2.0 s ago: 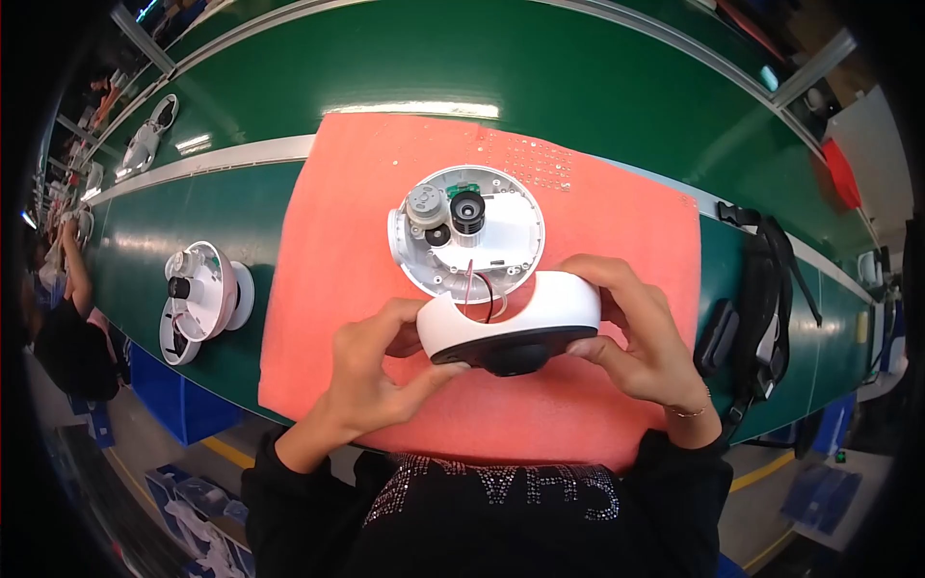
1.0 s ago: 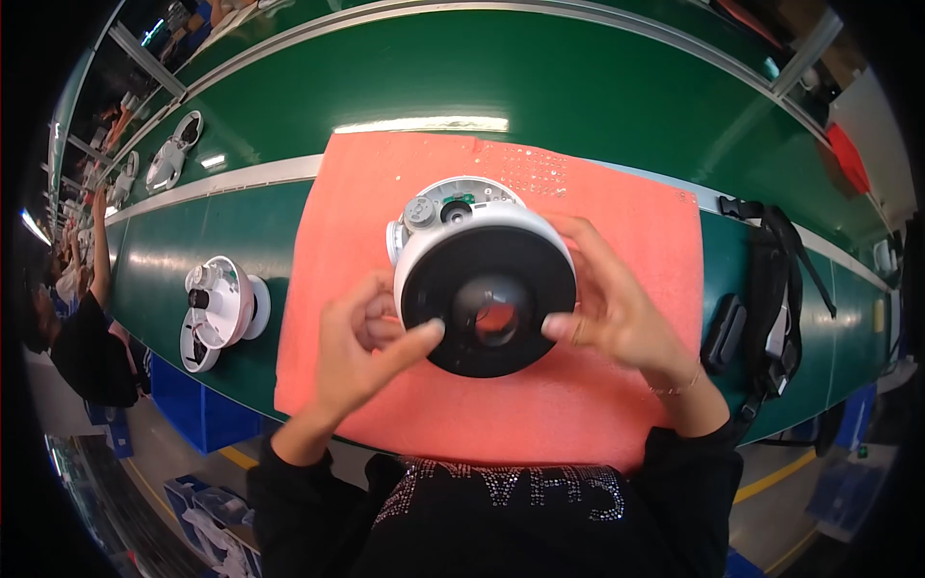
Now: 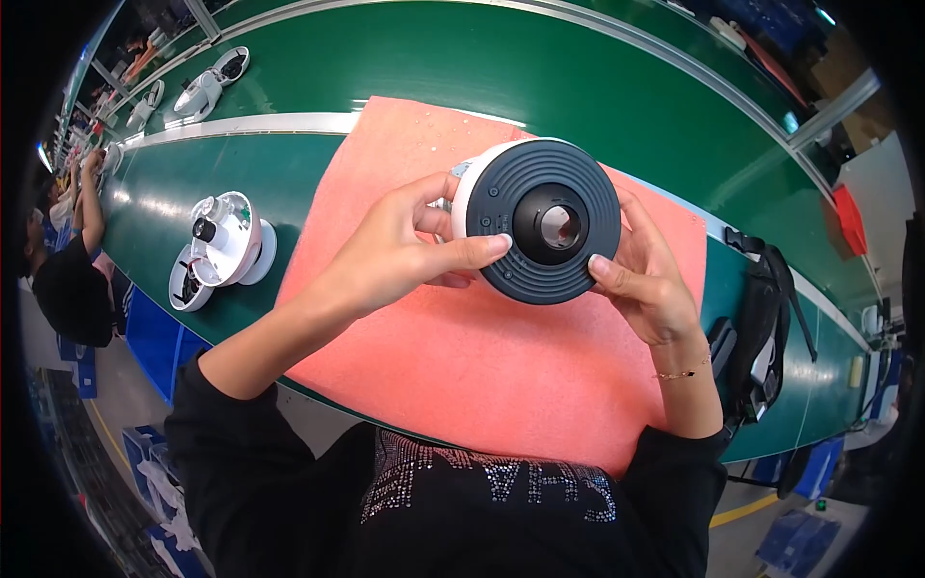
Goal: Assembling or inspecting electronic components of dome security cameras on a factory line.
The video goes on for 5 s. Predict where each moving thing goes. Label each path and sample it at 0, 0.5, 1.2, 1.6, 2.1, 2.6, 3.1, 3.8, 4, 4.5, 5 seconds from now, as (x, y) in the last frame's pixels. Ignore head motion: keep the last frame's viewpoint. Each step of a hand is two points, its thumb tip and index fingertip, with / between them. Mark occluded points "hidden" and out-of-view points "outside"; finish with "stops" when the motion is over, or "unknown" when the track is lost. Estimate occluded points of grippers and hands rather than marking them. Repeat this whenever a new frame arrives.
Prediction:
white camera front cover with black ribbed face: (542, 221) (527, 289) (514, 292) (499, 264) (500, 242) (501, 226) (515, 206) (507, 203) (482, 226) (467, 272) (460, 305)
left hand: (507, 242)/(486, 215) (471, 323)/(464, 264) (459, 332)/(450, 269) (445, 304)/(434, 252) (448, 265)/(440, 237) (453, 251)/(442, 227) (467, 213)/(461, 216) (453, 217)/(456, 212) (419, 243)/(434, 230) (430, 298)/(410, 240) (416, 308)/(404, 267)
right hand: (588, 258)/(590, 184) (586, 343)/(586, 252) (569, 331)/(566, 233) (550, 288)/(550, 208) (542, 286)/(555, 181) (539, 274)/(557, 177) (554, 249)/(561, 167) (531, 250)/(570, 152) (511, 303)/(582, 159) (503, 347)/(562, 230) (511, 373)/(544, 274)

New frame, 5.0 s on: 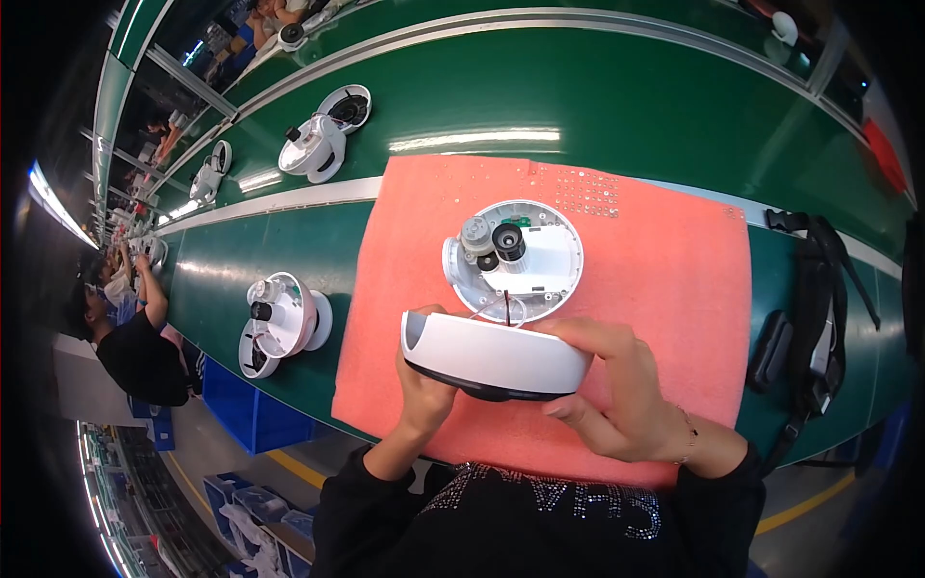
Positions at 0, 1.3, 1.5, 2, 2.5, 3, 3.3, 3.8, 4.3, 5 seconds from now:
white camera front cover with black ribbed face: (496, 355) (499, 363) (500, 380) (518, 380) (521, 384) (546, 366) (542, 369) (557, 360) (518, 299) (547, 396)
white camera base with lens and stand: (513, 260) (513, 260) (513, 260) (513, 260) (513, 260) (513, 260) (513, 260) (513, 260) (513, 260) (526, 305)
left hand: (465, 357)/(449, 321) (468, 380)/(429, 349) (464, 383)/(437, 354) (483, 386)/(456, 360) (495, 401)/(461, 366) (515, 398)/(490, 358) (516, 392)/(488, 354) (523, 388)/(497, 355) (477, 334)/(476, 304) (504, 435)/(489, 381)
right hand: (538, 419)/(553, 328) (545, 380)/(539, 313) (550, 416)/(539, 333) (554, 414)/(563, 330) (552, 413)/(549, 330) (551, 399)/(586, 311) (544, 418)/(559, 312) (537, 414)/(594, 312) (628, 236)/(602, 169) (589, 400)/(587, 329)

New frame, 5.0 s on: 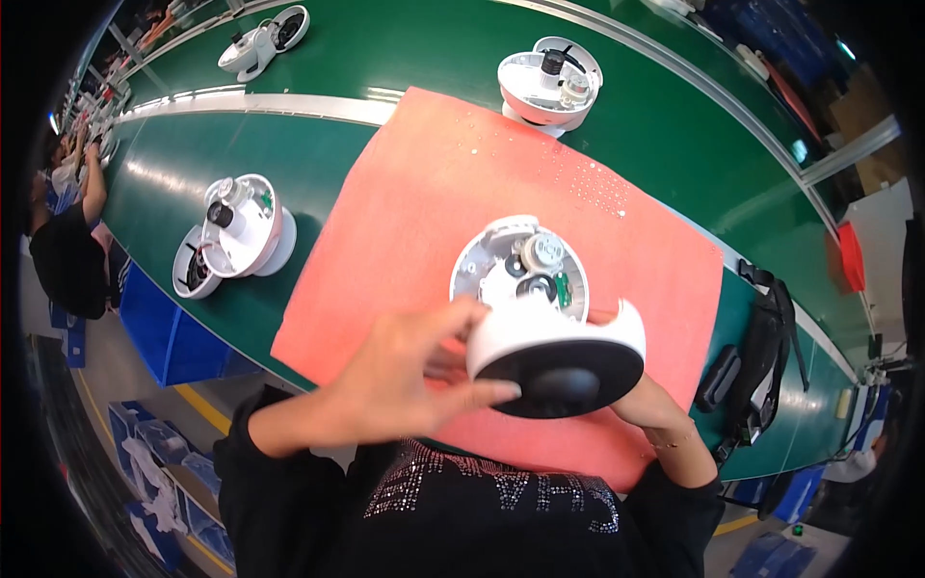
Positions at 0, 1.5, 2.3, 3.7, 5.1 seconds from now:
white camera front cover with black ribbed face: (556, 358) (505, 278) (500, 283) (552, 58) (607, 56)
white camera base with lens and stand: (520, 270) (483, 237) (473, 237) (604, 83) (590, 66)
white camera front cover with black ribbed face: (572, 61) (572, 61) (572, 61) (572, 61) (419, 133)
white camera base with lens and stand: (546, 90) (546, 90) (546, 90) (546, 90) (579, 136)
left hand: (509, 395)/(492, 337) (463, 322)/(408, 298) (459, 318)/(391, 296) (459, 54)/(495, 65) (425, 205)/(434, 236)
right hand: (567, 372)/(567, 306) (528, 351)/(487, 307) (520, 299)/(535, 211) (531, 130)/(591, 83) (627, 184)/(602, 152)

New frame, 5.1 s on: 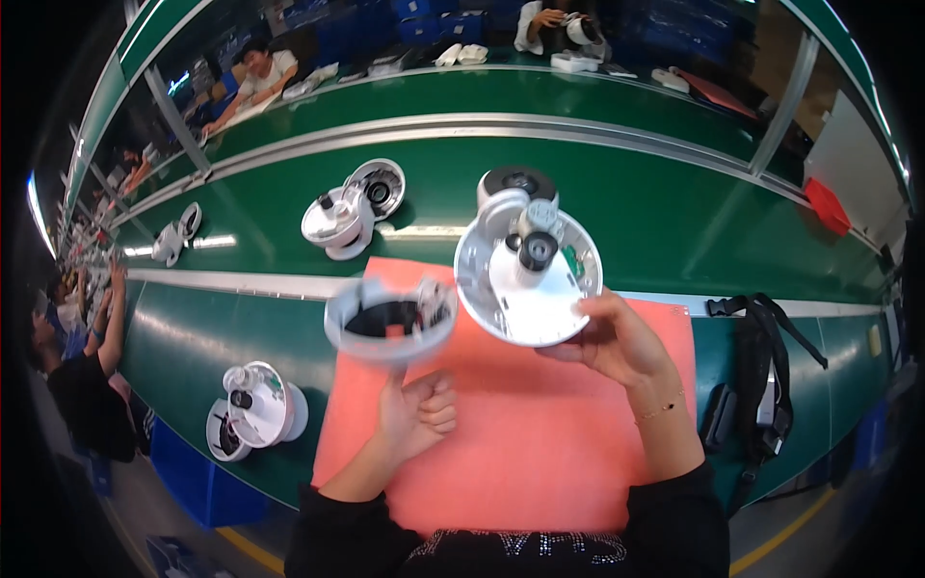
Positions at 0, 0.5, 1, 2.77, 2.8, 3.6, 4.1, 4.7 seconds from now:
white camera front cover with black ribbed face: (390, 321) (492, 436) (569, 437) (575, 453) (573, 452) (558, 442) (553, 435) (547, 430)
white camera base with lens and stand: (528, 272) (580, 362) (533, 387) (533, 387) (533, 387) (532, 382) (530, 380) (525, 376)
left hand: (421, 361)/(433, 387) (436, 378)/(475, 389) (465, 405)/(528, 403) (533, 476)/(507, 409) (532, 470)/(506, 406) (516, 454)/(470, 427) stops
right hand: (579, 302)/(556, 272) (596, 390)/(596, 343) (565, 484)/(583, 432) (601, 454)/(608, 396) (598, 445)/(604, 392) (584, 407)/(604, 386) (553, 484)/(535, 426) (562, 475)/(535, 417)

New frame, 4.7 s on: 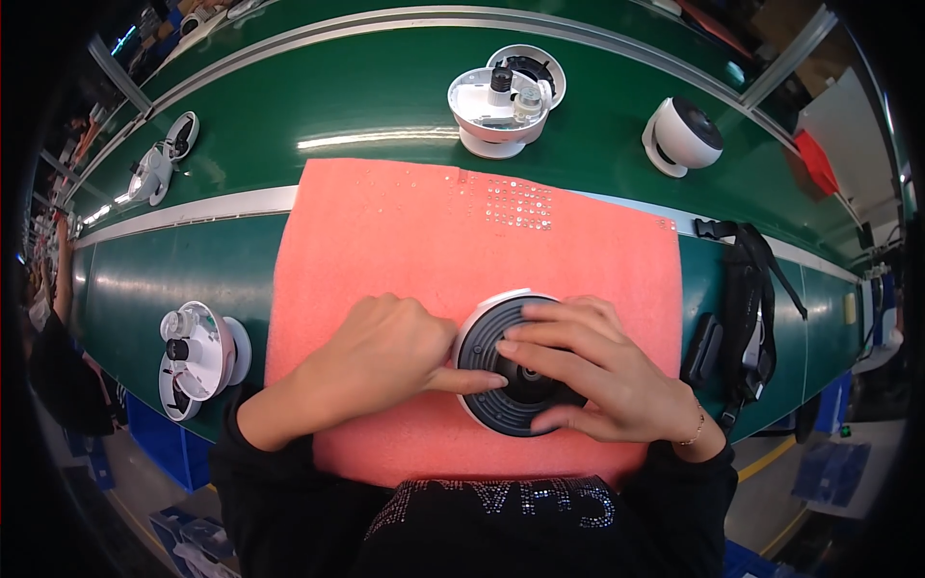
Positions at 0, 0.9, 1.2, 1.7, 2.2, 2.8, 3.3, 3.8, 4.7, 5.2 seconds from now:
white camera front cover with black ribbed face: (523, 364) hidden hidden (507, 60) (489, 64) stops
white camera base with lens and stand: (499, 301) (639, 42) outside (494, 120) (484, 113) stops
white camera front cover with black ribbed face: (530, 77) (530, 77) (530, 77) (530, 77) (610, 13) (361, 352) (438, 434) (527, 351) (499, 333) (496, 349)
white camera base with lens and stand: (499, 110) (499, 110) (499, 110) (499, 110) (588, 82) (503, 299) (517, 330) (467, 300) (449, 301) (470, 279)
left hand: (485, 389)/(422, 358) (436, 254)/(417, 128) (338, 190)/(353, 102) (426, 94)/(409, 92) (386, 104)/(390, 117) (303, 308)/(352, 298) (407, 475)/(408, 344) (472, 401)/(473, 343) (481, 355)/(421, 359) (459, 388)/(415, 362)
right hand: (542, 420)/(511, 353) (532, 271)/(587, 87) (461, 245)/(532, 62) (544, 125)/(528, 130) (583, 122)/(600, 102) (550, 275)/(525, 263) (478, 485)/(470, 458) (597, 335)/(586, 276) (552, 261)/(580, 293) (560, 310)/(598, 308)

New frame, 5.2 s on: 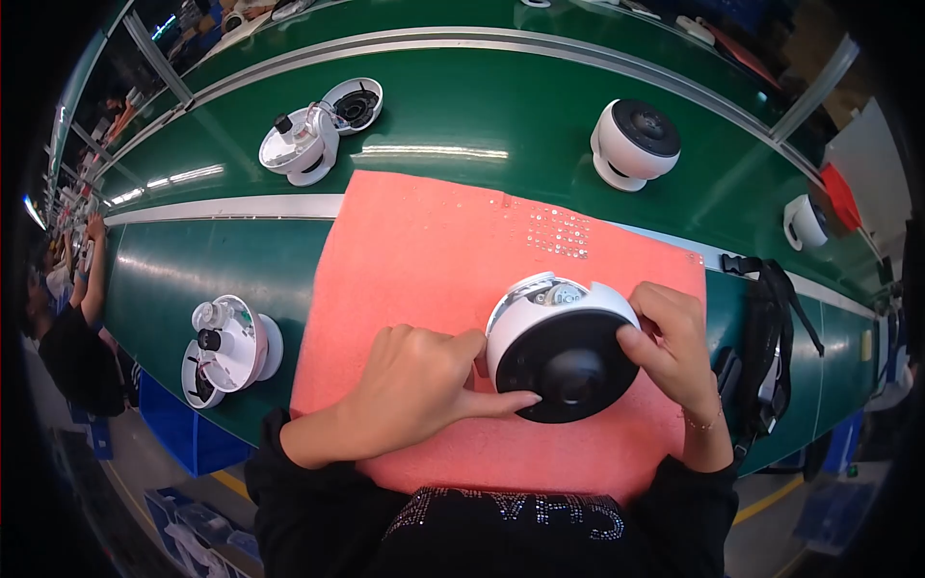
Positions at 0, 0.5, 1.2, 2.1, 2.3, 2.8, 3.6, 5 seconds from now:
white camera front cover with black ribbed face: (565, 355) (557, 342) (543, 349) (555, 392) (623, 353) (593, 162) (709, 120) (721, 151)
white camera base with lens and stand: (532, 296) (500, 314) (492, 313) (540, 267) (526, 175) (543, 93) (643, 84) (659, 182)
open white dome camera with wired cover: (315, 134) (315, 134) (315, 134) (315, 134) (315, 134) (315, 134) (315, 134) (502, 113)
left hand: (508, 398)/(468, 371) (526, 369)/(460, 373) (510, 369)/(458, 374) (518, 375)/(499, 250) (494, 307)/(471, 174) (439, 183)/(463, 119) (568, 145)/(549, 92) (435, 103)/(443, 117)
right hand: (610, 330)/(640, 331) (594, 280)/(610, 315) (556, 384)/(550, 327) (530, 339)/(598, 213) (543, 278)/(602, 136) (526, 248)/(584, 115) (649, 150)/(642, 118) (632, 202)/(667, 145)

